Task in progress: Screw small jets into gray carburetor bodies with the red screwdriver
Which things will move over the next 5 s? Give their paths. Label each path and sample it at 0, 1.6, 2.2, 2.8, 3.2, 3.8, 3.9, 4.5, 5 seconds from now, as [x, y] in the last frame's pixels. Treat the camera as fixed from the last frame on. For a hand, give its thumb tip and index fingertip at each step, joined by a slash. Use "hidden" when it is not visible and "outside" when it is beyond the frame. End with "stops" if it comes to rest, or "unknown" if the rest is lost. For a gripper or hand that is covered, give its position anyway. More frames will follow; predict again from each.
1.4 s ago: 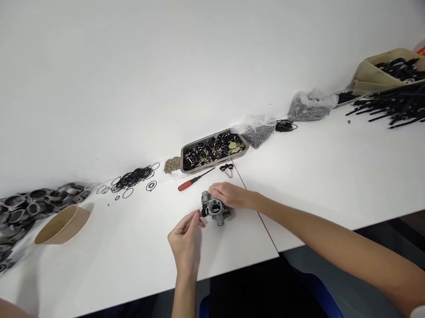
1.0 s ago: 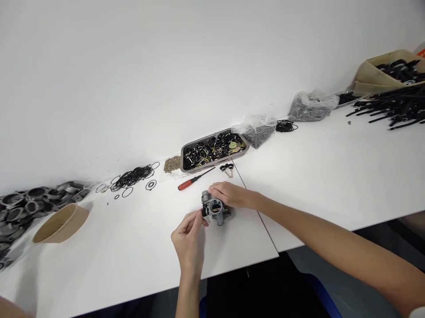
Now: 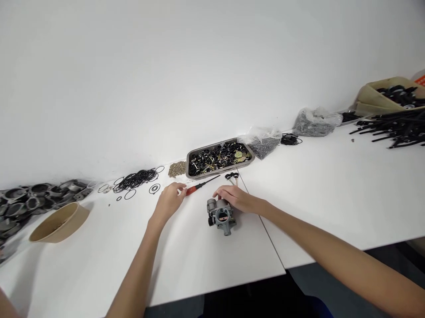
red-handled screwdriver: [199, 185] hidden [150, 186] stops
round brass plate: hidden hidden [237, 156] [227, 157] [217, 169] [214, 176] [214, 176] [216, 180] [216, 205]
right hand: [218, 191]/[215, 200] [246, 142]/[244, 145] [239, 160]/[242, 160] [225, 157]/[228, 157] [216, 167]/[218, 170] [215, 177]/[215, 176] [215, 177]/[215, 177] [218, 180]/[215, 181] [215, 205]/[215, 209]

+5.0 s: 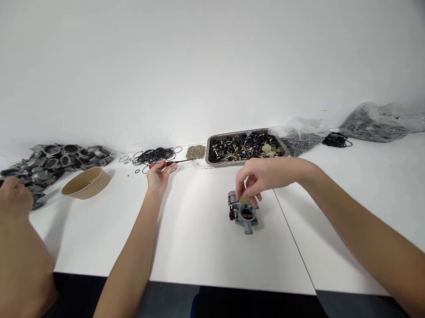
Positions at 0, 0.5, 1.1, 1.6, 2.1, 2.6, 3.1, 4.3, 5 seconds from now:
red-handled screwdriver: [168, 163] [168, 162] [168, 162] [170, 161] [189, 162] [191, 165] [188, 164] [188, 167] [187, 164]
round brass plate: [244, 199] [248, 213] stops
tiny screw: hidden hidden hidden hidden hidden [223, 171] [210, 180] [210, 180] [221, 173]
left hand: [164, 164]/[163, 162] [164, 164]/[161, 164] [164, 164]/[160, 165] [164, 161]/[163, 159] [179, 160]/[184, 158] [182, 161]/[186, 159] [179, 161]/[182, 159] stops
right hand: [246, 198]/[243, 202] [250, 209]/[238, 210] [251, 207]/[233, 204] [236, 189]/[236, 185] [225, 174]/[227, 169] [224, 174]/[226, 174] [234, 177]/[234, 176] [241, 185]/[242, 188] [242, 179]/[242, 182]

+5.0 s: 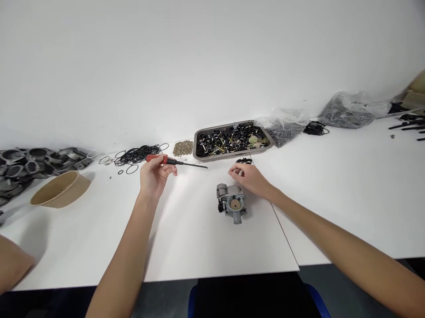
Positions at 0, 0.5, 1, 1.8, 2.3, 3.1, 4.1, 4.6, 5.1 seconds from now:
red-handled screwdriver: [173, 162] [186, 165] [186, 166] [188, 166] [191, 165] [201, 165] [216, 170] [220, 169] [234, 163]
tiny screw: [207, 168] [222, 175] [223, 177] [224, 178] [226, 180] [224, 198] [231, 202] hidden hidden
left hand: [165, 158]/[167, 159] [176, 160]/[180, 160] [177, 161]/[181, 161] [182, 160]/[183, 161] [186, 157]/[189, 156] [206, 157]/[205, 160] [225, 165]/[225, 165] [229, 177]/[235, 161] [250, 166]/[263, 142]
right hand: [230, 173]/[230, 176] [222, 181]/[220, 174] [220, 180]/[221, 179] [223, 181]/[227, 182] [224, 183]/[230, 182] [230, 225]/[215, 210] stops

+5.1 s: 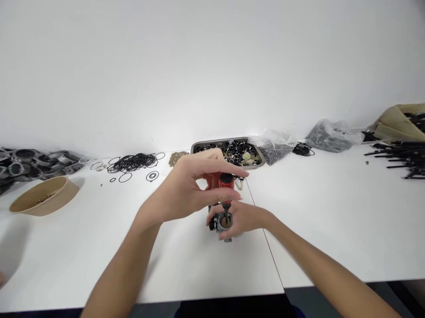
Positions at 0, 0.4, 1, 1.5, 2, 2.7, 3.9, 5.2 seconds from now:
red-handled screwdriver: [226, 192] [208, 192] [217, 200] [220, 206] [219, 205] [218, 197] [225, 196] [224, 193]
gray carburetor body: [223, 221] [221, 221] [219, 222] [221, 224] [218, 229] stops
left hand: [240, 196]/[251, 176] [218, 198]/[226, 196] [228, 217]/[240, 190] [228, 210]/[247, 192] [230, 207]/[238, 162] [231, 204]/[237, 183] [238, 205]/[239, 184] [247, 203]/[241, 183]
right hand: [220, 241]/[209, 226] [219, 244]/[205, 226] [223, 248]/[204, 228] [223, 251]/[205, 227] [237, 225]/[216, 185] [228, 184]/[214, 195] [235, 187]/[222, 193] [230, 185]/[223, 187]

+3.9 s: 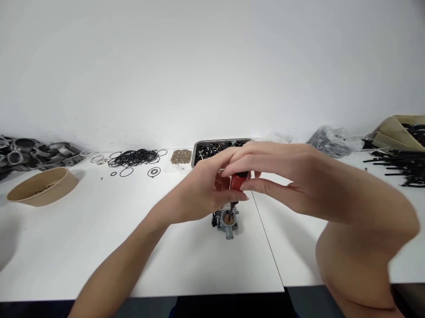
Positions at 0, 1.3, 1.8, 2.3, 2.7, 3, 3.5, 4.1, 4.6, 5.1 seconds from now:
left hand: [248, 197]/[250, 177] [258, 196]/[252, 176] [260, 203]/[248, 190] [256, 198]/[247, 180] [261, 209]/[242, 188] [252, 197]/[259, 189] [263, 215]/[265, 191] [249, 202]/[258, 191] [242, 187]/[263, 173] [256, 198]/[253, 180]
right hand: [247, 179]/[233, 184] [241, 178]/[234, 179] [246, 148]/[245, 160] [219, 201]/[216, 200] [218, 202]/[217, 200] [219, 204]/[219, 203] [216, 201]/[216, 199] stops

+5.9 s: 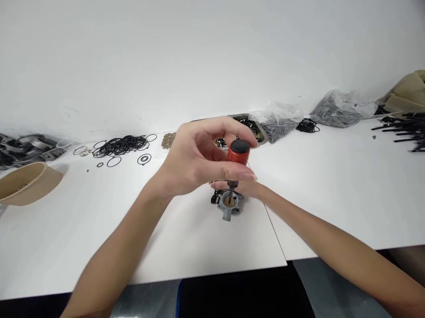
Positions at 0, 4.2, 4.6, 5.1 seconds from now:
red-handled screwdriver: [236, 166] [229, 173] [242, 176] [230, 170]
left hand: [259, 179]/[257, 148] [243, 206]/[227, 167] [249, 200]/[264, 185] [242, 202]/[230, 166]

